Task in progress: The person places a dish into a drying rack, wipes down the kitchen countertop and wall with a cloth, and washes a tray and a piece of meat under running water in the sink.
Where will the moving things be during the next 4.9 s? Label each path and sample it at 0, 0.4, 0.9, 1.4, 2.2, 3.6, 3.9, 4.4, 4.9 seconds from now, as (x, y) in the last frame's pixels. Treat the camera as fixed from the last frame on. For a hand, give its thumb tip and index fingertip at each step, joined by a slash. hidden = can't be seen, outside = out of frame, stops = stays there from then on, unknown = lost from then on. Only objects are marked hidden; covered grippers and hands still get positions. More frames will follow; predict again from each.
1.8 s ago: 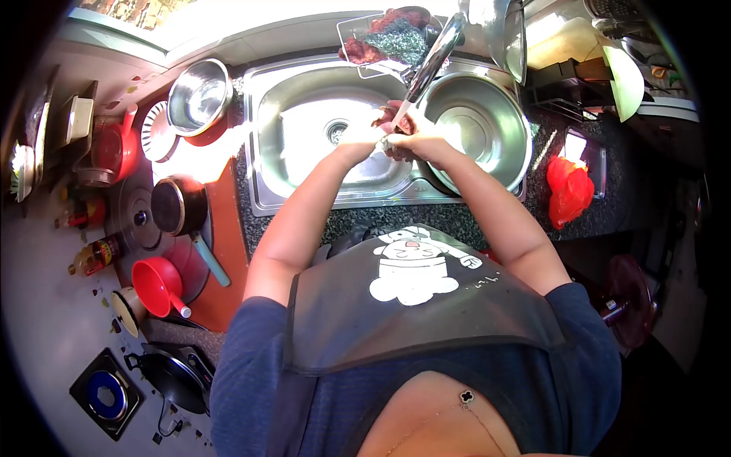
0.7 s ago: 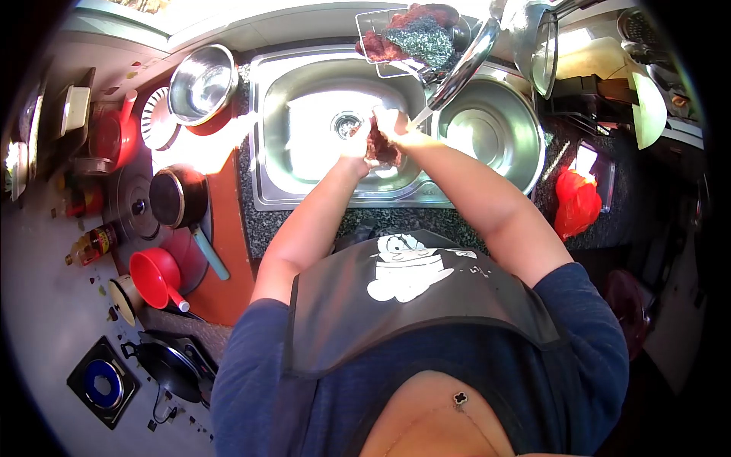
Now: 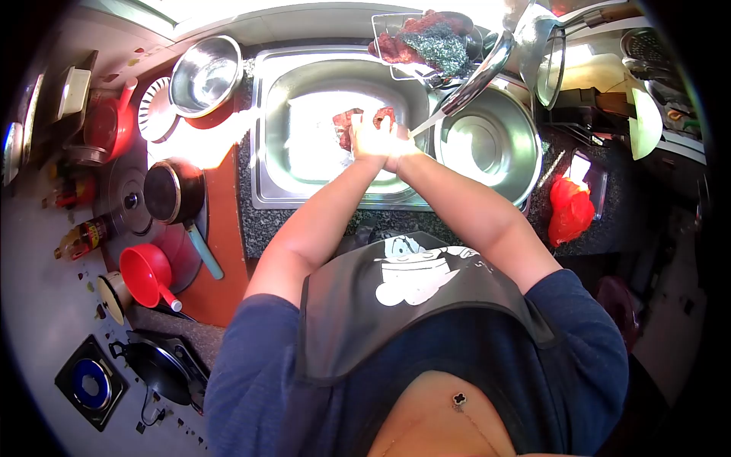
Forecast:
reddish-brown cloth: (356, 126) (375, 141) (371, 145) (397, 138) (391, 147) (387, 159) (389, 154) (396, 156) (398, 159)
left hand: (387, 121)/(375, 113) (368, 124)/(359, 120) (373, 138)/(372, 141) (396, 144)/(388, 146) (389, 135)/(386, 133) (387, 138)/(386, 135) (395, 147)/(393, 145) (399, 146)/(399, 140) (399, 139)/(398, 138)
right hand: (372, 123)/(359, 121) (399, 134)/(400, 135) (388, 136)/(390, 130) (394, 142)/(398, 136) (405, 132)/(406, 128) (401, 140)/(405, 128) (398, 145)/(403, 133) (406, 143)/(418, 136) (402, 137)/(415, 127)

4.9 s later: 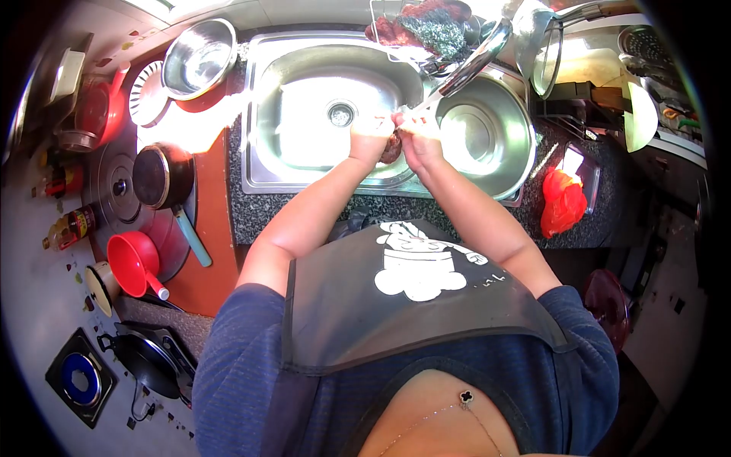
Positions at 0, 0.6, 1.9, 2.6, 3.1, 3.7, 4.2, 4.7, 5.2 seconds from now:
left hand: (393, 122)/(392, 121) (390, 124)/(386, 124) (388, 117)/(388, 118) (382, 114)/(384, 111) (394, 127)/(387, 120) (385, 120)/(382, 123) (386, 119)/(377, 117) stops
right hand: (397, 120)/(409, 111) (392, 121)/(396, 108) (388, 116)/(388, 111) (391, 121)/(389, 122) (389, 125)/(392, 126) (392, 124)/(388, 121) (388, 120)/(385, 120) (393, 126)/(390, 126) (390, 131)/(386, 127)

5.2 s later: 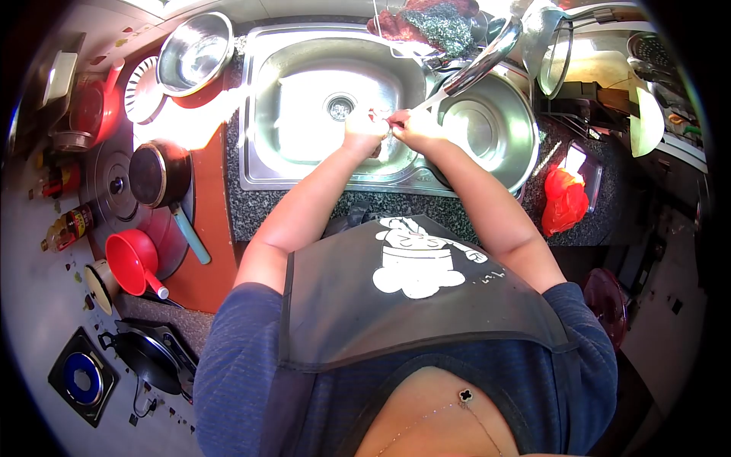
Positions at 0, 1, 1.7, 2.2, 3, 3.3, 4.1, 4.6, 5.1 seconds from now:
reddish-brown cloth: (382, 131) (385, 135) (388, 135) (389, 126) (398, 120) (397, 121) (397, 120) (395, 102) (393, 85)
left hand: (383, 120)/(384, 112) (391, 114)/(381, 110) (392, 110)/(387, 105) (394, 116)/(395, 108) (396, 102)/(397, 91) (394, 137)/(392, 123) (381, 124)/(374, 116) (463, 104)/(457, 74) (401, 69)/(394, 54)
right hand: (392, 128)/(388, 123) (399, 116)/(397, 119) (395, 129)/(391, 127) (396, 124)/(392, 125) (390, 132)/(392, 109) (398, 120)/(402, 114) (413, 116)/(419, 100) (392, 109)/(396, 85) (397, 83)/(397, 74)

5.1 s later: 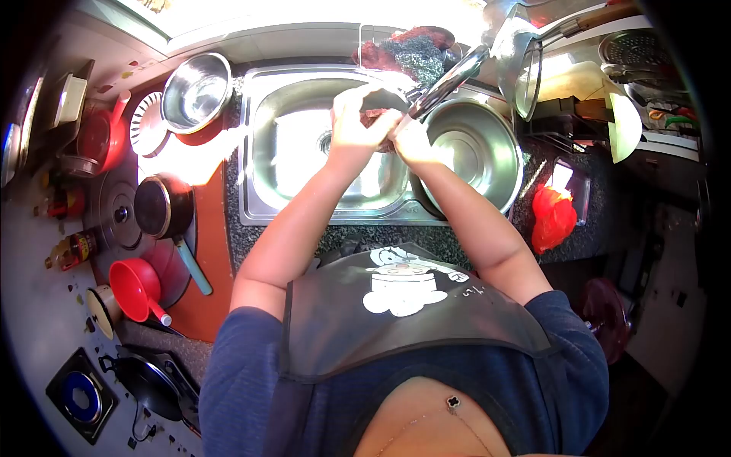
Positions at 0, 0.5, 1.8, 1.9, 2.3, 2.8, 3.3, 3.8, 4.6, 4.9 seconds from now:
reddish-brown cloth: (378, 123) (361, 152) (354, 145) (355, 147) (352, 154) (352, 151) (371, 162) (353, 163) (373, 148) (372, 150)
left hand: (382, 110)/(376, 96) (374, 133)/(386, 137) (319, 140)/(347, 138) (318, 145)/(345, 143) (358, 142)/(372, 137) (343, 141)/(357, 138) (355, 139)/(369, 140) (346, 139)/(371, 148) (362, 132)/(388, 139) (378, 152)/(382, 157)
right hand: (382, 121)/(381, 112) (356, 155)/(364, 153) (383, 124)/(381, 110) (378, 127)/(369, 118) (338, 175)/(343, 169) (354, 148)/(356, 145) (375, 140)/(374, 140) (359, 166)/(348, 158) (391, 120)/(373, 120) (366, 128)/(365, 125)

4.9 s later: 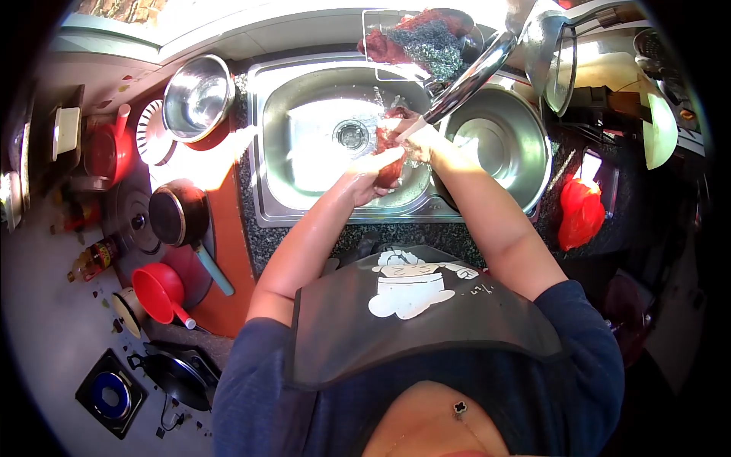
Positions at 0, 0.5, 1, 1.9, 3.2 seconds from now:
reddish-brown cloth: (389, 149) (377, 163) (391, 164) hidden (458, 218)
left hand: (396, 152)/(400, 157) (367, 148)/(383, 149) (396, 157)/(390, 150) (435, 229)/(434, 226) (380, 233)/(392, 198)
right hand: (381, 124)/(381, 121) (387, 179)/(378, 166) (414, 140)/(409, 140) (395, 189)/(396, 191) (494, 234)/(509, 202)

